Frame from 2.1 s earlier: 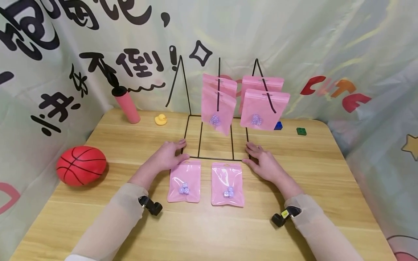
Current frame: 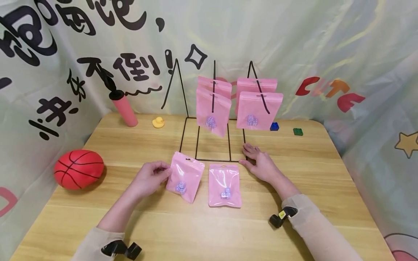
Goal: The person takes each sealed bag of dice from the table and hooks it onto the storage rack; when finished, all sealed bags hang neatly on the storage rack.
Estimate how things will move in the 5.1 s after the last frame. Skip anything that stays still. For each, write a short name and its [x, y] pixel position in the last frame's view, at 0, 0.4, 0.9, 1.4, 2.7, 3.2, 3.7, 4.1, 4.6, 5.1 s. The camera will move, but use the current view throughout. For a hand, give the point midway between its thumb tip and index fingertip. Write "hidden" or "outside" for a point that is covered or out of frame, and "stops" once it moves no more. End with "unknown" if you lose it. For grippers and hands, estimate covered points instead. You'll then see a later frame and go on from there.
pink sealed bag of dice: [185, 177] [184, 163] [179, 154] [168, 136] [171, 108] [173, 99] stops
left hand: [174, 172] [171, 163] [163, 153] [151, 136] [159, 108] [162, 98] [162, 95] [155, 98] [156, 126] [194, 168]

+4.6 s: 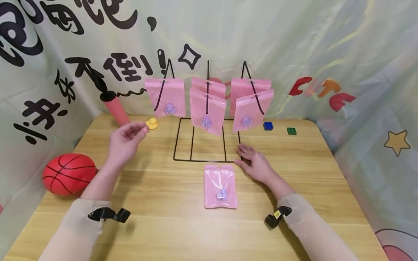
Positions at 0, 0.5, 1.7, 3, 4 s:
pink sealed bag of dice: [220, 186] [220, 186] [224, 186] [190, 157] [158, 131]
left hand: [149, 127] [189, 169] [214, 182] [175, 155] [144, 129]

